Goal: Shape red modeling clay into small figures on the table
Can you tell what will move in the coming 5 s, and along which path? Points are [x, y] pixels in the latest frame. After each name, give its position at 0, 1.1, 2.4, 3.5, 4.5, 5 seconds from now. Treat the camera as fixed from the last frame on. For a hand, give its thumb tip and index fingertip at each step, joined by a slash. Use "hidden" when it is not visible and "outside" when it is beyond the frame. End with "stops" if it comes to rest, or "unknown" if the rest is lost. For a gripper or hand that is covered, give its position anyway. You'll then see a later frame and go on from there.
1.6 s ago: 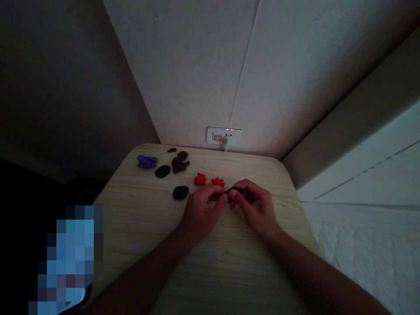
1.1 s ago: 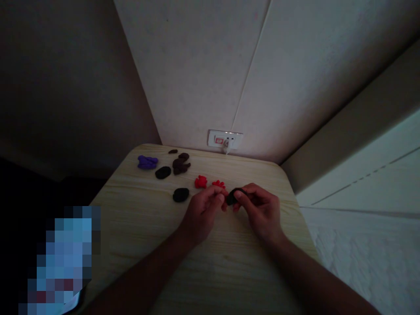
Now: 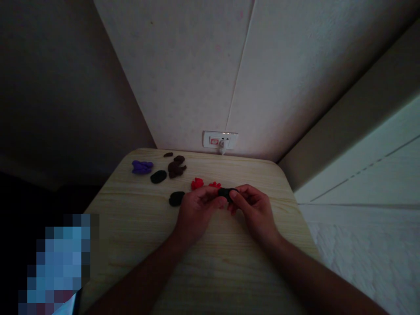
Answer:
black clay piece: [225, 193] [222, 195] [226, 203] [227, 199] [230, 197] [233, 194]
left hand: [228, 200]/[224, 198] [222, 196]/[217, 193] [226, 200]/[230, 204] [230, 204]/[229, 206] [226, 202]/[212, 191] [229, 201]/[227, 202]
right hand: [230, 193]/[231, 196] [225, 203]/[223, 192] [229, 197]/[225, 205] [229, 196]/[229, 200] [226, 199]/[225, 204] [228, 196]/[230, 200]

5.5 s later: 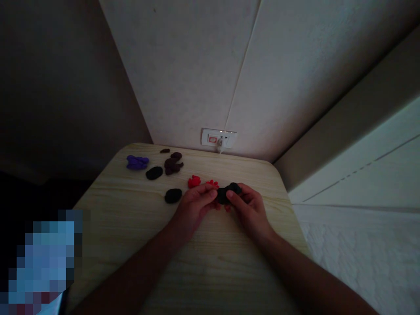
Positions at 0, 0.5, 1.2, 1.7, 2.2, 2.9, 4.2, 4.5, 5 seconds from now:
left hand: [221, 191]/[221, 192] [224, 197]/[223, 201] [225, 200]/[219, 188] [218, 193]/[217, 182] [221, 199]/[223, 192] [221, 197]/[215, 190] [223, 196]/[222, 198] [222, 195]/[219, 192] [221, 196]/[217, 189]
right hand: [226, 193]/[227, 196] [230, 188]/[226, 198] [228, 196]/[230, 184] [223, 202]/[221, 192] [221, 203]/[222, 194] [225, 201]/[223, 193] [224, 201]/[223, 199] [227, 196]/[225, 194] [220, 205]/[221, 189]

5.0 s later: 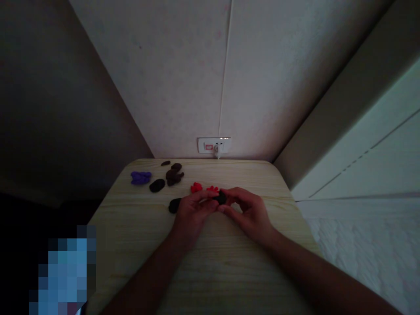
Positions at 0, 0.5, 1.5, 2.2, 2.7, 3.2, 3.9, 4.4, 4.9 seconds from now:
black clay piece: [220, 199] [223, 201] [223, 203] [220, 201] [226, 209] [220, 212] [216, 198] hidden hidden
left hand: [220, 201]/[216, 194] [222, 208]/[221, 195] [225, 207]/[227, 201] [225, 206]/[224, 208] [226, 206]/[224, 216] [213, 200]/[214, 215] [205, 199]/[212, 187] [197, 194]/[217, 193] [181, 184]/[197, 180]
right hand: [221, 209]/[220, 194] [224, 208]/[219, 207] [222, 209]/[233, 218] [217, 215]/[232, 214] [216, 221]/[213, 201] [216, 218]/[211, 214] [213, 203]/[208, 197] [223, 149]/[216, 157] [211, 143]/[203, 145]

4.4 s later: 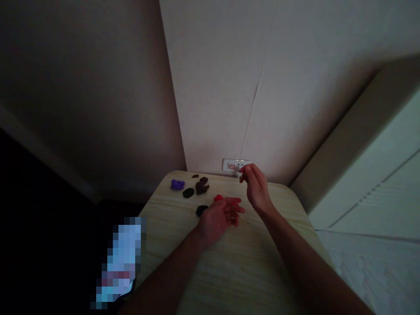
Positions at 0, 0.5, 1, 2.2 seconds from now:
left hand: [225, 200]/[240, 202] [214, 190]/[225, 189] [220, 194]/[231, 195] [228, 231]/[226, 225]
right hand: [247, 168]/[241, 173] [240, 163]/[232, 164] [231, 171]/[234, 189] [226, 241]/[223, 229]

